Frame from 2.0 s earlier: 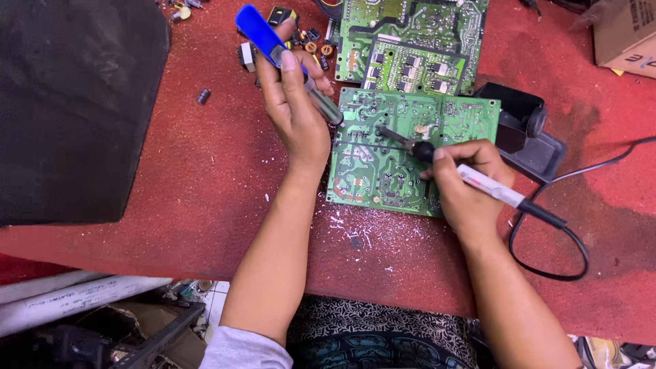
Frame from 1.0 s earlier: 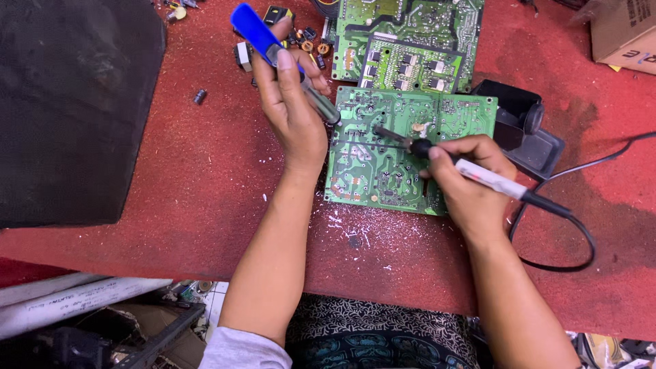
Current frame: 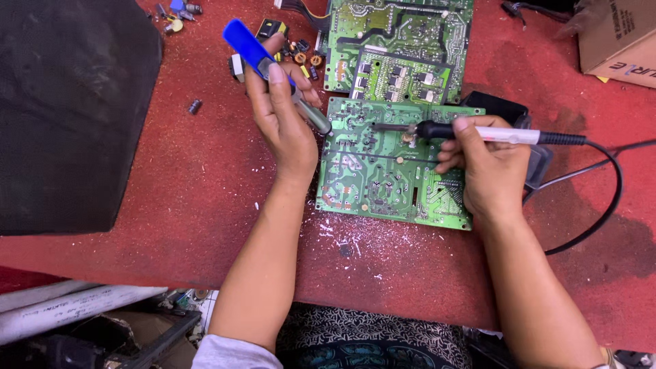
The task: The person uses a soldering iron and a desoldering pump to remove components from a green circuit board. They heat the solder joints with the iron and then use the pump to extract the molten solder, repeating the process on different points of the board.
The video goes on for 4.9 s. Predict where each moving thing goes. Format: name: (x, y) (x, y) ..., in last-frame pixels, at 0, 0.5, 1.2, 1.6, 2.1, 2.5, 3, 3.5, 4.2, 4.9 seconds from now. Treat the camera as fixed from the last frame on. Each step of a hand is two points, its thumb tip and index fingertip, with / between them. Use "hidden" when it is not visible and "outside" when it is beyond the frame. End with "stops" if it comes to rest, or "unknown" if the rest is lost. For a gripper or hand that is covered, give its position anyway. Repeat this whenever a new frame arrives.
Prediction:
white and black soldering iron: (477, 133) (477, 143) (483, 147) (469, 146) (463, 150) (463, 153) (476, 154) (478, 158) (484, 158) (475, 153)
right hand: (457, 120)/(462, 125) (454, 131)/(458, 134) (461, 132)/(465, 134) (448, 134)/(451, 130) (439, 140)/(442, 135) (441, 142)/(444, 138) (454, 139)/(458, 138) (455, 143)/(458, 142) (460, 140)/(461, 143) (449, 140)/(453, 137)

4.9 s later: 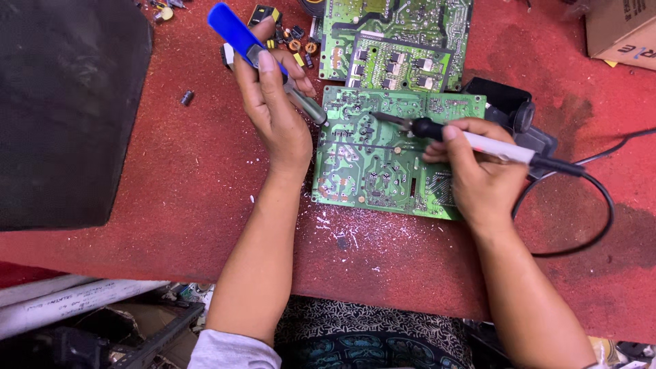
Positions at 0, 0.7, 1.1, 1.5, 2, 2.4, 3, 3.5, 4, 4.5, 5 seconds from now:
white and black soldering iron: (475, 141) (472, 147) (461, 145) (468, 145) (482, 140) (482, 140) (474, 139) (480, 142) (470, 143) (488, 141) (484, 144)
right hand: (448, 128)/(453, 125) (444, 133)/(448, 132) (435, 133)/(439, 128) (439, 132)/(443, 128) (457, 122)/(458, 127) (457, 124)/(460, 126) (447, 125)/(448, 125) (455, 125)/(455, 128) (443, 126)/(444, 128) (462, 124)/(464, 127) (459, 125)/(459, 130)

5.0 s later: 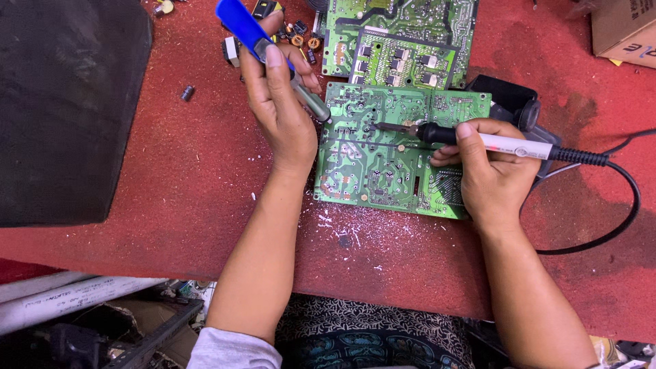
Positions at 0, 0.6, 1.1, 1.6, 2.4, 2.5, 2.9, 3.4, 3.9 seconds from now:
blue and silver desoldering pump: (274, 57) (274, 58) (276, 59) (274, 58) (268, 73) (272, 73) (284, 74) (290, 74) (291, 74)
white and black soldering iron: (489, 142) (488, 144) (490, 125) (491, 116) (487, 120) (487, 121) (489, 120) (490, 114) (489, 111)
left hand: (270, 54)/(273, 19) (270, 53)/(277, 19) (273, 54)/(279, 21) (270, 55)/(276, 21) (246, 62)/(257, 30) (250, 62)/(262, 32) (265, 65)/(275, 36) (274, 65)/(284, 37) (274, 64)/(284, 35)
right hand: (464, 123)/(464, 128) (452, 127)/(459, 131) (449, 106)/(463, 122) (447, 100)/(457, 116) (449, 102)/(461, 118) (447, 103)/(461, 120) (455, 102)/(461, 113) (456, 99)/(458, 106) (458, 99)/(459, 103)

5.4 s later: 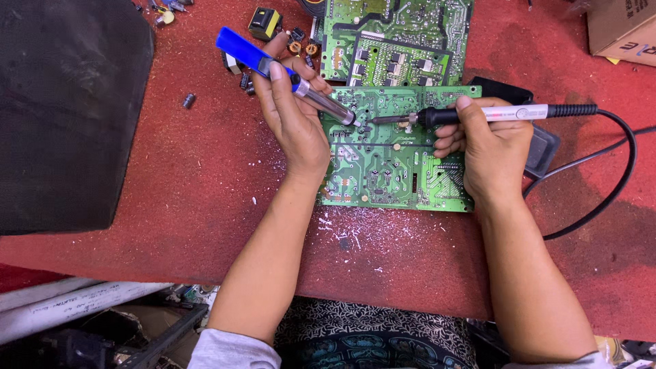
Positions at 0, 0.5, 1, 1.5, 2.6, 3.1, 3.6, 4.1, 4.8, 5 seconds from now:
white and black soldering iron: (486, 114) (485, 114) (485, 115) (486, 115) (484, 116) (488, 115) (486, 116) (485, 121) (484, 128) (483, 128)
right hand: (461, 97)/(457, 109) (461, 98)/(457, 107) (456, 100)/(454, 110) (454, 99)/(455, 113) (454, 101)/(454, 113) (460, 99)/(457, 112) (460, 99)/(457, 111) (454, 105)/(456, 115) (454, 111)/(456, 122) (452, 111)/(457, 123)

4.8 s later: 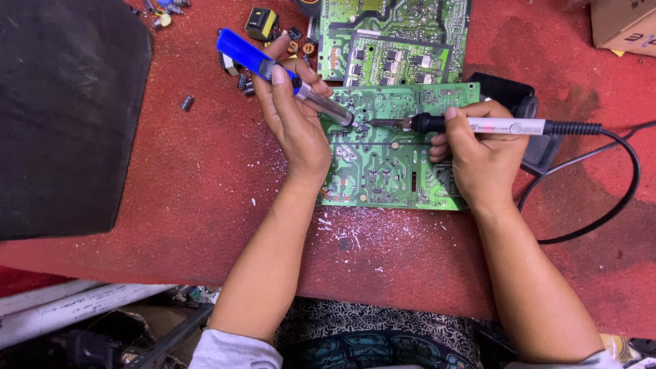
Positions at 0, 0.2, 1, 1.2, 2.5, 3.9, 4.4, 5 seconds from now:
left hand: (276, 74)/(283, 43) (277, 74)/(284, 43) (279, 74)/(284, 42) (280, 74)/(285, 41) (283, 74)/(289, 43) (287, 77)/(294, 44) stops
right hand: (452, 108)/(455, 119) (450, 108)/(455, 121) (452, 115)/(454, 122) (451, 115)/(452, 122) (451, 115)/(448, 122) (452, 112)/(448, 116) (447, 122)/(447, 120) (456, 119)/(454, 119)

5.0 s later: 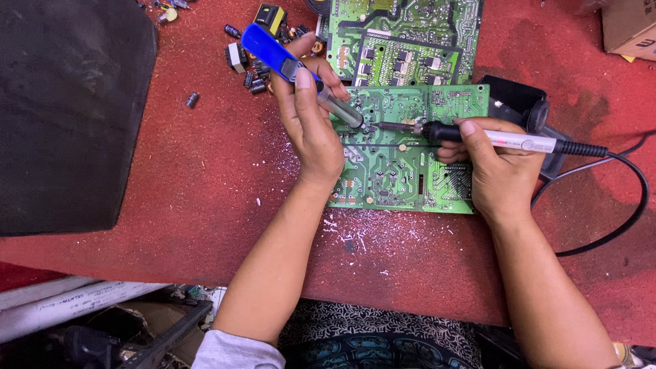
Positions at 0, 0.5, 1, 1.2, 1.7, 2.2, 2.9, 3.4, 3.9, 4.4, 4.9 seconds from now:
white and black soldering iron: (491, 138) (491, 139) (490, 142) (488, 144) (476, 162) (479, 156) (485, 145) (488, 140) stops
right hand: (466, 123)/(464, 122) (465, 123)/(461, 123) (460, 125)/(457, 127) (459, 127)/(459, 127) (446, 139)/(448, 143) (446, 135)/(450, 142) (442, 131)/(453, 125) (448, 124)/(459, 132) (458, 116)/(468, 130) (458, 114)/(467, 131) (454, 118)/(463, 134)

